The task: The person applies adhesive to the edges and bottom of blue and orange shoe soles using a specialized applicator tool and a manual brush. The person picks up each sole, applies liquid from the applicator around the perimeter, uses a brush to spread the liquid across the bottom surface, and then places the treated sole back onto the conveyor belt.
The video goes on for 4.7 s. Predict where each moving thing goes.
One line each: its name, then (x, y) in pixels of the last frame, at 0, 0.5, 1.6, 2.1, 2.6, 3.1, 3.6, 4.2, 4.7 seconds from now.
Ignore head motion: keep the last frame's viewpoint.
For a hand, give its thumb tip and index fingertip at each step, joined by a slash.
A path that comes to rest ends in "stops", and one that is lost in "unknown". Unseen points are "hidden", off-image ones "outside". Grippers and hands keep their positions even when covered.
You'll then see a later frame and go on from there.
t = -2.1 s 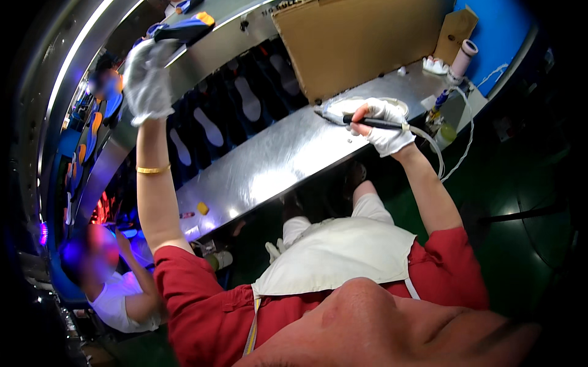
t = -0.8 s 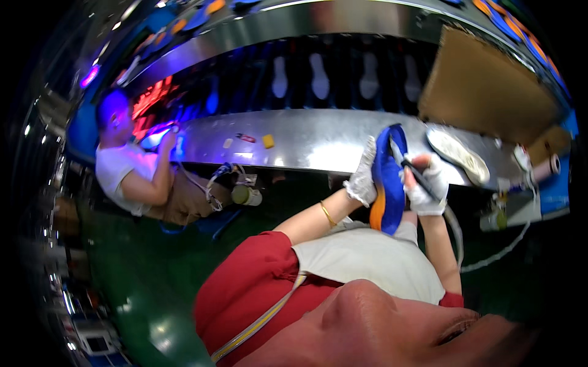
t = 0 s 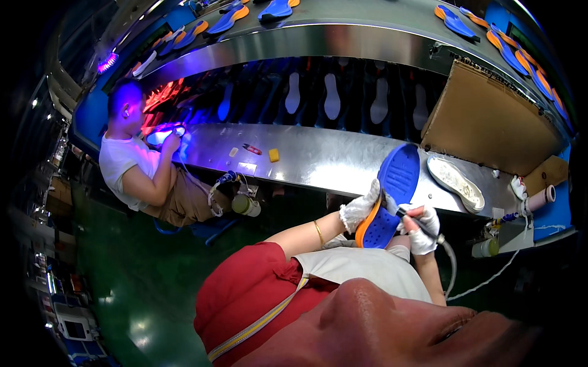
black glue applicator brush with hose: (413, 221) (422, 198) (422, 199) (425, 199) (447, 191) (432, 189) (418, 210) (425, 208) (427, 208)
blue and orange shoe sole: (390, 195) (387, 146) (415, 154) (405, 163) (387, 122) (396, 196) (387, 176) (390, 171) (400, 144)
left hand: (375, 180)/(402, 196) (360, 143)/(411, 150) (412, 133)/(419, 152) (418, 140)/(417, 157) (363, 102)/(393, 117) (383, 166)/(409, 177) (370, 148)/(394, 152) (367, 140)/(404, 150) (372, 144)/(401, 140)
right hand: (406, 219)/(411, 215) (410, 196)/(413, 192) (407, 205)/(409, 199) (411, 205)/(413, 200) (430, 190)/(434, 185) (419, 183)/(425, 179) (403, 204)/(408, 196) (409, 204)/(412, 198) (411, 204)/(413, 202)

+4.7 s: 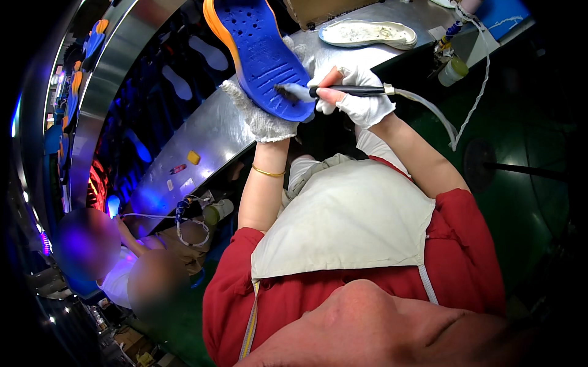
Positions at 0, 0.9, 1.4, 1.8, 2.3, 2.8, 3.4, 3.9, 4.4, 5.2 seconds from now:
black glue applicator brush with hose: (342, 91) (337, 113) (325, 102) (335, 80) (328, 90) (307, 118) (319, 23) (335, 33) (374, 35) (357, 69)
blue and orange shoe sole: (261, 53) (248, 48) (286, 44) (305, 59) (279, 40) (269, 55) (279, 73) (243, 56) hidden hidden
blue and orange shoe sole: (95, 40) (95, 40) (95, 40) (95, 40) (95, 40) (95, 40) (95, 40) (95, 40) (95, 40) (52, 210)
left hand: (231, 84)/(261, 48) (208, 66)/(263, 35) (240, 42)/(268, 41) (280, 41)/(298, 50) (237, 51)/(281, 36) (239, 74)/(266, 55) (239, 86)/(283, 63) (202, 71)/(248, 48) outside (31, 192)/(40, 158)
right hand: (321, 101)/(321, 98) (321, 131)/(320, 124) (320, 120)/(311, 115) (328, 100)/(322, 96) (311, 101)/(313, 94) (291, 120)/(289, 108) (309, 19)/(313, 15) (320, 42)/(320, 39) (358, 43)/(363, 31) (334, 79)/(338, 70)

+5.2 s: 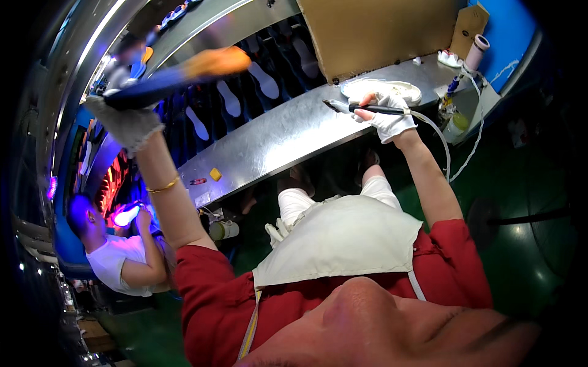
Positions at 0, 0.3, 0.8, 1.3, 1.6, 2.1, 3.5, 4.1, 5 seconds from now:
black glue applicator brush with hose: (372, 108) (367, 120) (335, 116) (323, 156) (325, 170) (355, 153) (348, 125) (340, 130) (353, 111)
blue and orange shoe sole: (175, 79) (286, 176) (315, 157) (305, 153) (306, 148) (313, 159) (279, 95) (308, 113) (270, 122)
left hand: (95, 100)/(124, 79) (230, 111)/(268, 108) (265, 133)/(300, 116) (262, 130)/(296, 119) (262, 127)/(287, 113) (280, 134)/(316, 130) (242, 113)/(300, 82) (300, 87)/(318, 100) (241, 106)/(272, 100)
right hand: (356, 114)/(359, 107) (349, 125)/(353, 117) (315, 120)/(319, 111) (313, 149)/(311, 141) (309, 168)/(309, 161) (332, 160)/(332, 154) (336, 133)/(336, 131) (330, 144)/(328, 139) (339, 118)/(341, 108)

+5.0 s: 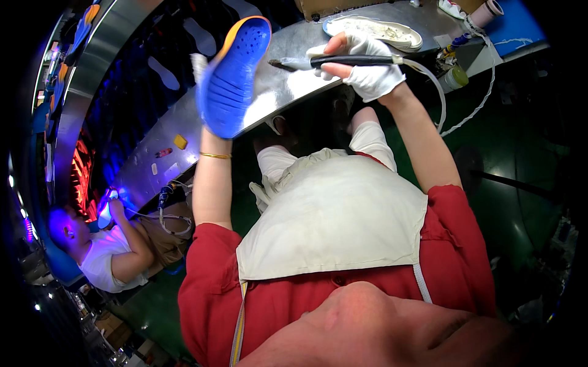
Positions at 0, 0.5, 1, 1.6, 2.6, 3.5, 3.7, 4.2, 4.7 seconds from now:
black glue applicator brush with hose: (345, 61) (336, 91) (332, 95) (344, 86) (324, 107) (330, 105) (340, 91) (355, 65) (399, 9)
blue and orange shoe sole: (233, 77) (298, 99) (284, 84) (270, 79) (253, 44) (274, 33) (297, 40) (317, 53) (313, 60)
left hand: (194, 62)/(233, 46) (254, 80)/(296, 66) (237, 73)/(273, 51) (215, 78)/(263, 48) (209, 69)/(255, 30) (225, 38)/(264, 26) (246, 29)/(280, 29) (291, 30)/(313, 42) (270, 49)/(324, 50)
right hand: (326, 70)/(327, 56) (313, 88)/(314, 75) (312, 102)/(308, 89) (319, 93)/(319, 86) (303, 112)/(305, 106) (320, 110)/(314, 108) (329, 118)/(320, 110) (345, 88)/(338, 82) (368, 9)/(367, 5)

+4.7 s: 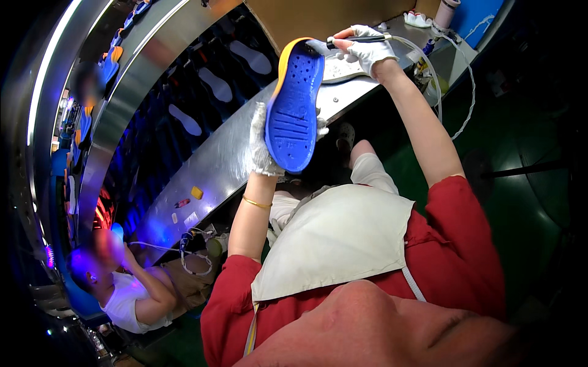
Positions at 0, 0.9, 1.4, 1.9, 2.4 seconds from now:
black glue applicator brush with hose: (354, 40) (326, 76) (367, 86) (323, 107) (356, 102)
blue and orange shoe sole: (294, 106) (253, 96) hidden hidden hidden
blue and orange shoe sole: (109, 68) (109, 68) (105, 80) (101, 93) (244, 209)
left hand: (258, 103)/(303, 95) (219, 107)/(258, 92) (134, 36)/(122, 39) (91, 115)/(85, 111) (164, 149)/(189, 167)
right hand: (329, 50)/(328, 46) (317, 85)/(314, 80) (348, 95)/(349, 86) (310, 120)/(308, 111) (339, 107)/(340, 94)

